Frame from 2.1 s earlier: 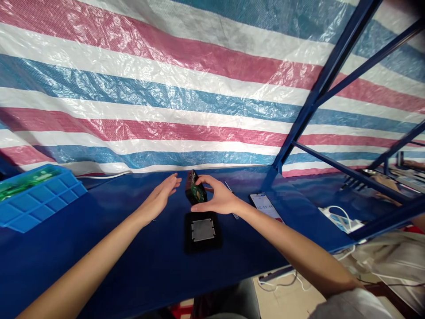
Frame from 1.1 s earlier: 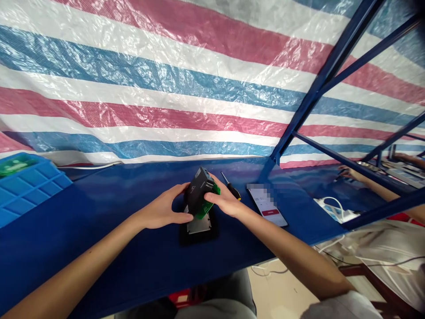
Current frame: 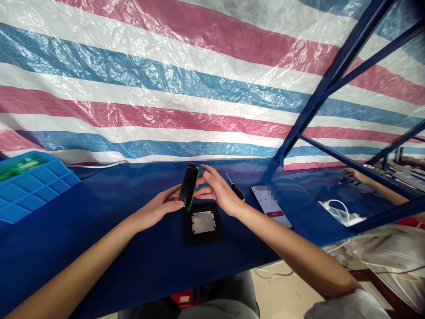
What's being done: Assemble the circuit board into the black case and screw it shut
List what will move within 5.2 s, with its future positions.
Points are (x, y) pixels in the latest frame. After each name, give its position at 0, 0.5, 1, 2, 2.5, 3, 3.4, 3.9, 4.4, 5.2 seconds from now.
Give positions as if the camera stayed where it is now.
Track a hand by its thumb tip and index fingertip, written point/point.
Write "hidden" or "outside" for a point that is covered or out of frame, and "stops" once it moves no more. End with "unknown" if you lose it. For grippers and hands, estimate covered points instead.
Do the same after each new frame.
black case shell with logo: (189, 186) (189, 190) (186, 189) (192, 189) (198, 198) (203, 202) (203, 210) (207, 206) (204, 202) (196, 207)
left hand: (185, 201)/(192, 183) (185, 207)/(196, 190) (180, 196)/(201, 201) (183, 194)/(186, 186) (184, 206)/(192, 193) (179, 214)/(198, 209) (191, 224)/(197, 213) (189, 219)/(200, 209) (190, 212)/(197, 202) (187, 195)/(186, 187)
right hand: (201, 174)/(198, 166) (195, 194)/(201, 172) (195, 189)/(199, 175) (203, 185)/(205, 183) (208, 200)/(201, 180) (210, 230)/(201, 188) (212, 239)/(201, 194) (216, 221)/(206, 192) (217, 203)/(214, 200) (217, 234)/(207, 189)

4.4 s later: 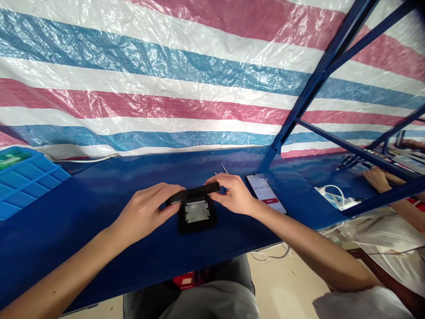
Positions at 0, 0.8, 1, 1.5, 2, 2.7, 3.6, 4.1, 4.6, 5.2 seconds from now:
black case shell with logo: (195, 192) (187, 198) (193, 199) (197, 207) stops
left hand: (179, 203)/(186, 193) (177, 185)/(177, 178) (184, 187)/(182, 179) (189, 195)/(186, 188) (186, 213)/(187, 189) (183, 233)/(184, 190) (186, 239)/(187, 193) (187, 234)/(186, 192) (185, 233)/(186, 191) (182, 230)/(184, 198)
right hand: (208, 192)/(205, 190) (209, 223)/(198, 179) (209, 226)/(202, 174) (210, 231)/(201, 181) (208, 234)/(203, 185) (210, 236)/(203, 187) (213, 237)/(202, 190) (212, 237)/(203, 192) (210, 236)/(203, 192) (214, 238)/(207, 191)

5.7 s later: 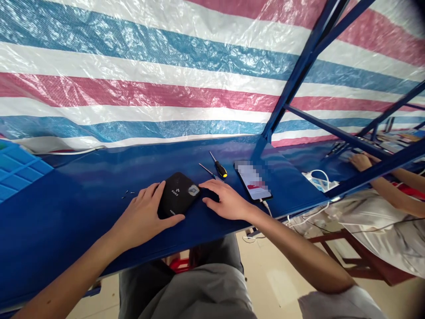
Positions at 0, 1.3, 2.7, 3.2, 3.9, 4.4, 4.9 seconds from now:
black case shell with logo: (177, 196) (176, 234) (171, 226) (170, 211) (173, 198) (176, 200) (177, 200)
left hand: (180, 215)/(164, 181) (164, 253)/(170, 228) (143, 252)/(167, 255) (136, 222)/(159, 224) (158, 219)/(158, 177) (163, 222)/(165, 182) (160, 217)/(164, 185)
right hand: (204, 200)/(197, 188) (199, 251)/(191, 226) (196, 236)/(184, 221) (185, 220)/(180, 211) (185, 219)/(180, 169) (189, 222)/(183, 177) (187, 221)/(183, 177)

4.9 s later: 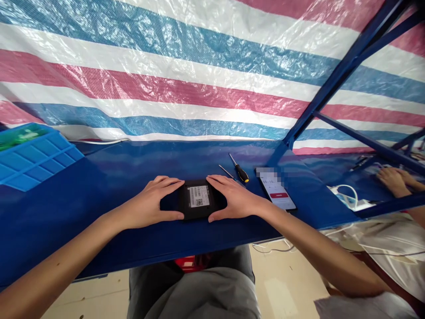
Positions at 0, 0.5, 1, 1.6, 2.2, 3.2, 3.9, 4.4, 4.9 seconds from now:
small screw: (156, 188) (156, 188) (156, 188) (156, 188) (156, 188) hidden (189, 181) (214, 181) (215, 182)
left hand: (182, 215)/(185, 183) (184, 220)/(185, 183) (184, 220)/(191, 204) (178, 221)/(196, 211) (184, 221)/(197, 206) (156, 187)/(155, 190) (188, 183)/(187, 185) (214, 181)/(211, 188) (216, 182)/(212, 188)
right hand: (210, 224)/(205, 177) (208, 224)/(204, 178) (214, 224)/(208, 178) (215, 222)/(209, 181) (213, 217)/(208, 182) (235, 180)/(233, 175) (242, 179)/(239, 175) (247, 177)/(244, 174) (246, 174)/(243, 172)

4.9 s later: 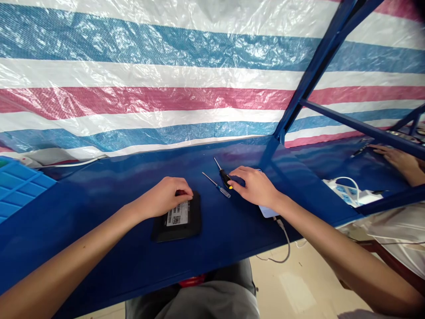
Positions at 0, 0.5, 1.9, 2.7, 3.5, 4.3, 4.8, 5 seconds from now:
black and yellow screwdriver: (224, 176) (221, 174) (190, 173) (180, 177) (176, 174) (179, 173) (183, 175) (178, 174)
left hand: (194, 196)/(192, 202) (191, 199)/(194, 202) (179, 233)/(174, 191) (180, 231)/(174, 191) (177, 230)/(174, 191) (174, 220)/(174, 191) (151, 199)/(162, 191) (157, 200)/(166, 196)
right hand: (230, 181)/(228, 177) (220, 183)/(229, 184) (186, 173)/(191, 172) (171, 183)/(168, 164) (175, 175)/(162, 156) (178, 175)/(165, 155) (178, 174)/(168, 158) (180, 175)/(164, 155)

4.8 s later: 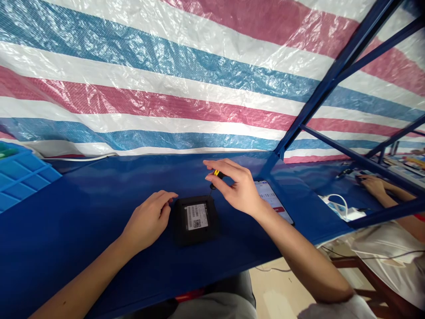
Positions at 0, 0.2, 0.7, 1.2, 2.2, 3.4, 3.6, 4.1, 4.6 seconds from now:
black and yellow screwdriver: (216, 179) (213, 178) (220, 173) (232, 164) (226, 174) (227, 177) stops
small screw: (135, 215) (135, 215) (135, 215) (135, 215) (135, 215) (135, 215) (135, 215) (135, 215) (149, 211)
left hand: (169, 201)/(177, 195) (175, 203)/(180, 199) (179, 204)/(180, 199) (176, 206)/(177, 199) (138, 207)/(138, 211) (212, 227)/(207, 234) (213, 227)/(209, 234) (211, 229)/(208, 232) (138, 221)/(135, 213)
right hand: (211, 178)/(203, 163) (213, 179)/(202, 159) (217, 169)/(216, 158) (231, 164)/(241, 164) (228, 178)/(232, 176) (231, 182)/(232, 180) stops

